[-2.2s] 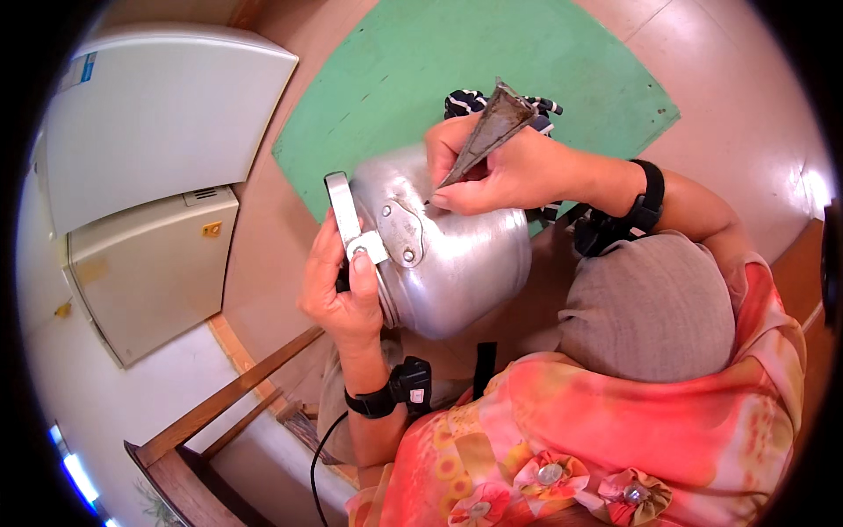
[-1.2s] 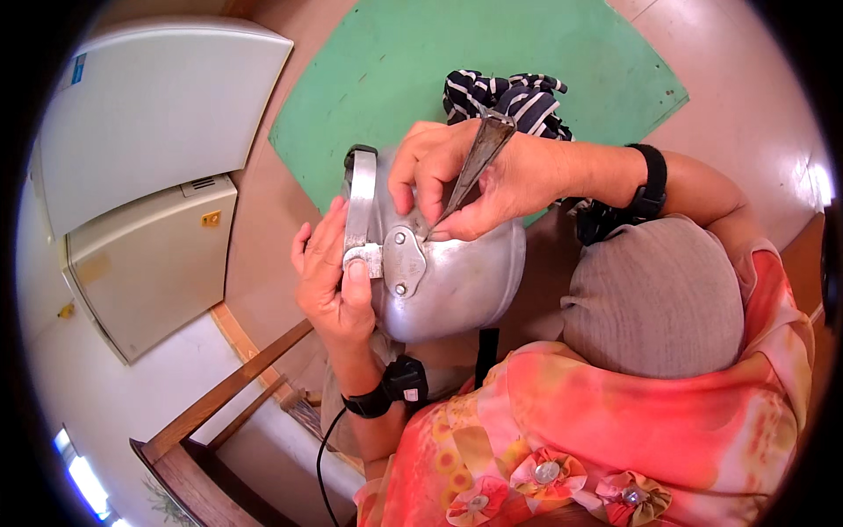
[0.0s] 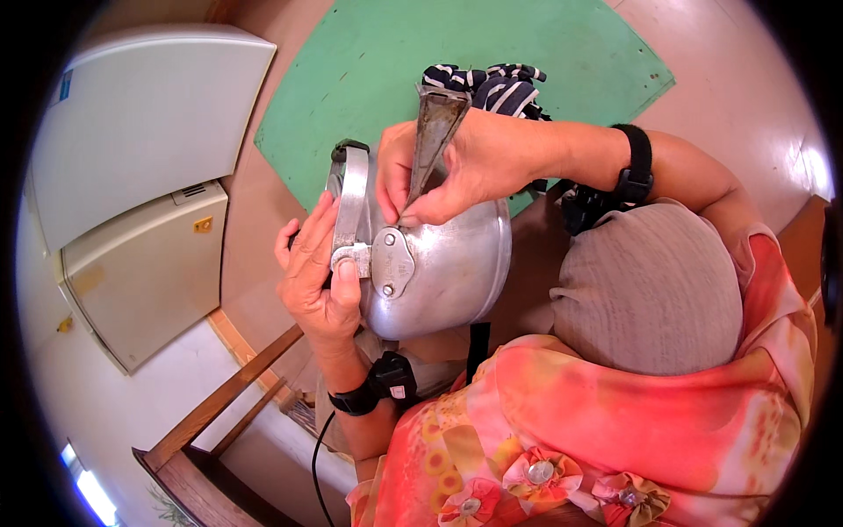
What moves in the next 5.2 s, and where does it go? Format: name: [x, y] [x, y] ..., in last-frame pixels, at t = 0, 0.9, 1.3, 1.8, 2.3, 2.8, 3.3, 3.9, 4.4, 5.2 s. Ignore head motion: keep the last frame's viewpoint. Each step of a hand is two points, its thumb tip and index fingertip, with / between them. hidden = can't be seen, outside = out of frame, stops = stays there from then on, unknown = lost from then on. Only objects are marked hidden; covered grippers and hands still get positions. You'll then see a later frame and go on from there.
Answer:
silver metal kettle: [421, 246] [421, 247] [421, 249] [420, 251] [402, 229] [406, 218] [390, 217] [422, 193] [429, 175] [418, 180]
triangular metal scraper: [432, 142] [432, 142] [443, 159] [443, 158] [472, 22] [489, 23] stops
dark cloth with white stripes: [501, 94] [501, 94] [501, 94] [501, 94] [501, 94] [498, 148] [325, 286] [532, 50] [558, 127] [516, 131]
left hand: [352, 256]/[341, 210] [349, 253]/[337, 207] [351, 254]/[340, 209] [372, 270]/[359, 226] [322, 247]/[310, 211] [319, 229]/[310, 200] [366, 192]/[340, 169] [372, 157]/[340, 150] [440, 118]/[392, 98] [429, 157]/[409, 106]
right hand: [419, 230]/[414, 213] [419, 228]/[415, 214] [427, 237]/[423, 223] [422, 233]/[418, 217] [509, 50]/[510, 41] [445, 113]/[433, 99] [394, 185]/[370, 165] outside [489, 107]/[465, 71] [424, 95]/[422, 68]

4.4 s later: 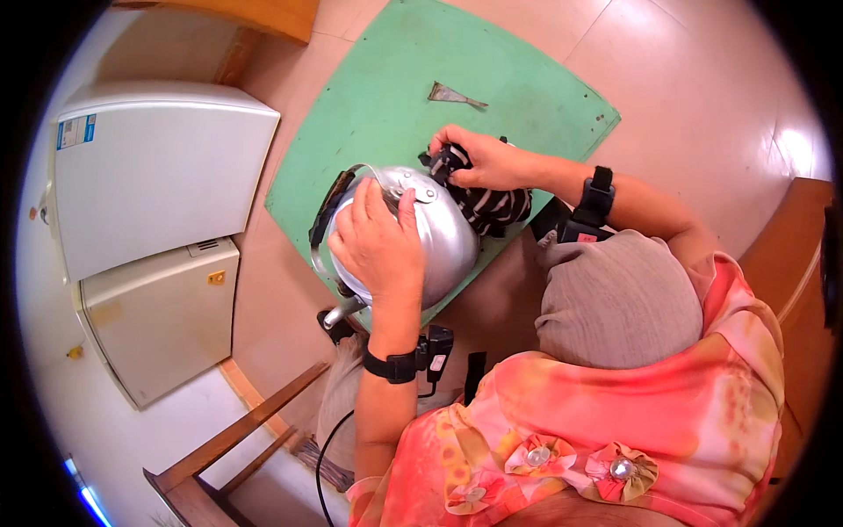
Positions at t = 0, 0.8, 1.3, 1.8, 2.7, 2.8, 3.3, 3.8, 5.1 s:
dark cloth with white stripes: [485, 198] [456, 204] [456, 206] [464, 203] [479, 194] [482, 193] [464, 185] [456, 187] [447, 185]
left hand: [412, 192]/[373, 178] [407, 224]/[386, 184] [407, 224]/[385, 184] [400, 220]/[380, 183] [394, 218]/[373, 180] stops
right hand: [456, 175]/[434, 146] [403, 170]/[401, 145] [405, 184]/[396, 160] [405, 179]/[405, 162] [401, 161]/[407, 149] [412, 165]/[417, 153] [402, 160]/[404, 145] [391, 161]/[395, 148] [416, 194]/[405, 175]

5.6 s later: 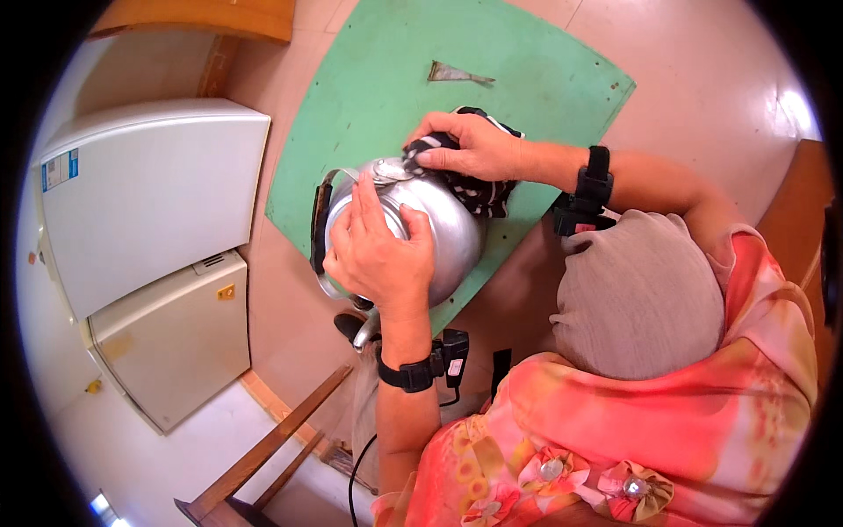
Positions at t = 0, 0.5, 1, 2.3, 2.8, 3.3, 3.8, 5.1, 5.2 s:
silver metal kettle: [404, 233] [404, 232] [403, 230] [404, 238] [403, 234] [358, 231] [340, 219] [373, 218] [376, 216]
dark cloth with white stripes: [474, 182] [474, 178] [462, 169] [466, 177] [473, 163] [468, 158] [480, 146] stops
left hand: [397, 209]/[364, 173] [395, 209]/[361, 175] [396, 209]/[360, 177] [413, 281]/[348, 205] [415, 263]/[356, 197] [328, 226]/[290, 237] [282, 208]/[262, 234] [325, 219]/[302, 214] [325, 219]/[303, 211]
right hand: [416, 170]/[407, 154] [399, 161]/[394, 147] [387, 152]/[391, 135] [391, 163]/[382, 151] [392, 130]/[404, 114] [421, 116]/[424, 116] [466, 106]/[453, 94] [485, 65]/[489, 52] [484, 65]/[487, 54]

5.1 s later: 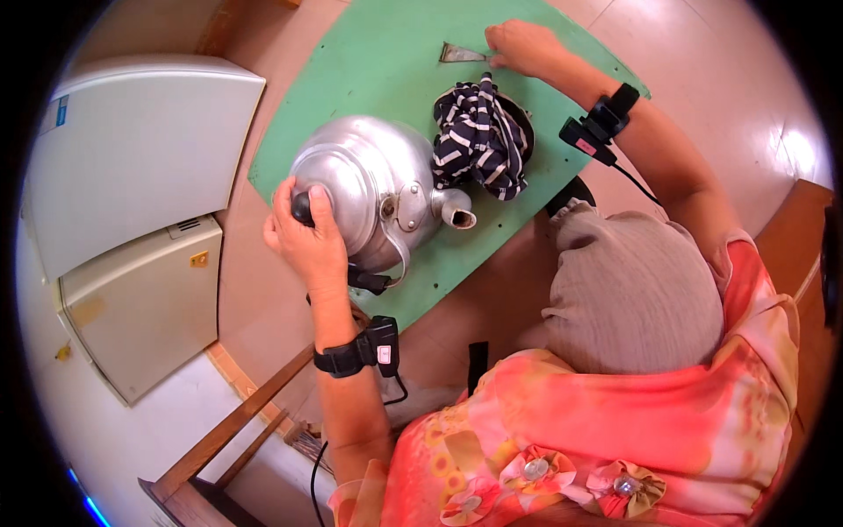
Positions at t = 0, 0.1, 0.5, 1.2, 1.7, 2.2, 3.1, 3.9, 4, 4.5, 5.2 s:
silver metal kettle: [366, 192] [369, 191] [343, 182] [400, 156] [408, 143] [412, 137] [413, 143] [419, 137] [419, 137] [413, 138] [411, 135]
triangular metal scraper: [465, 55] [466, 49] [472, 49] [535, 35] [488, 47] [480, 48] [615, 78] [555, 170] [539, 180] [488, 186] [482, 178]
left hand: [317, 188]/[292, 181] [317, 188]/[294, 178] [244, 197]/[249, 180] [320, 135]/[305, 133] [327, 91]/[311, 107] [328, 90]/[312, 103] [337, 126]/[317, 121] [341, 134]/[339, 118] [343, 139]/[342, 118] stops
right hand: [495, 58]/[501, 47] [495, 58]/[499, 48] [487, 84]/[488, 87] [510, 77]/[495, 62] [452, 108]/[453, 96] [448, 107]/[449, 94] [536, 84]/[536, 71] [517, 159]/[503, 144] [510, 165]/[489, 148] [485, 161]/[456, 137] [479, 155]/[461, 128]

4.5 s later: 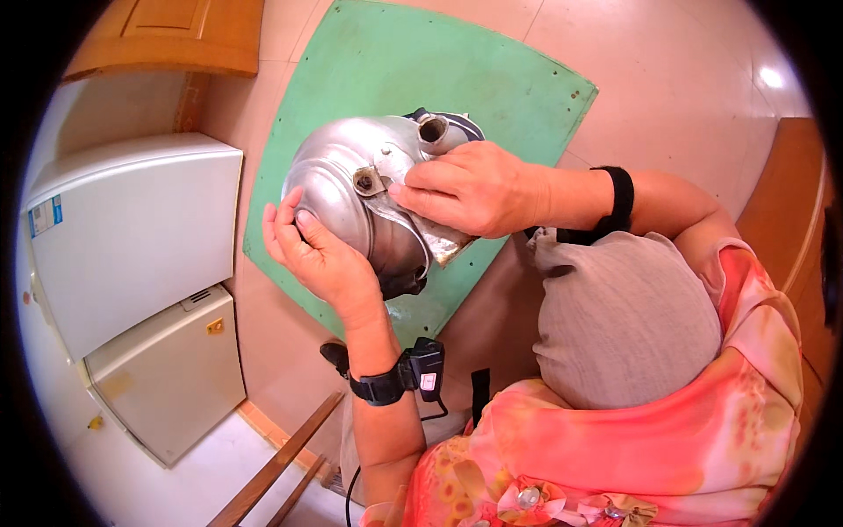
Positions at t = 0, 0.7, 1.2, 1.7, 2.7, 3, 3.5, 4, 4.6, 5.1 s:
triangular metal scraper: [435, 233] [428, 227] [437, 230] [427, 210] [431, 212] [431, 213] [449, 220] [440, 212] [439, 214] [444, 222]
right hand: [434, 206]/[398, 192] [425, 203]/[400, 182] [427, 202]/[398, 184] [430, 190]/[394, 170] [429, 191]/[394, 173] [428, 191]/[395, 172] [434, 206]/[402, 191] [433, 195]/[404, 180] [433, 195]/[403, 180] [430, 202]/[398, 186]

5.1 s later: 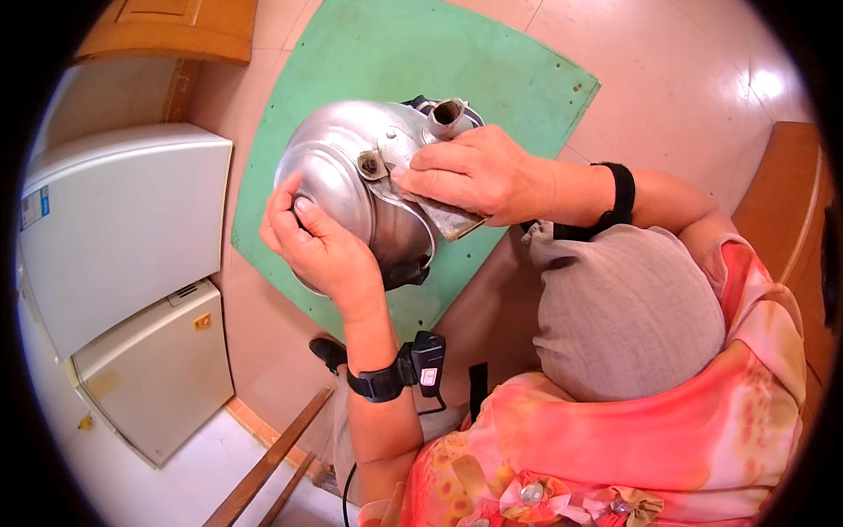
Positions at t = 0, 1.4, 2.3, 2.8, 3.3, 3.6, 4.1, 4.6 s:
triangular metal scraper: [445, 215] [446, 80] [447, 86] [451, 94] [433, 89] [426, 83] [401, 103] [414, 52]
right hand: [430, 194]/[398, 176] [417, 141]/[417, 133] [415, 142]/[413, 138] [422, 150]/[418, 148] [409, 146]/[401, 145] [415, 151]/[408, 144] [404, 158]/[394, 141] [405, 115]/[398, 112]

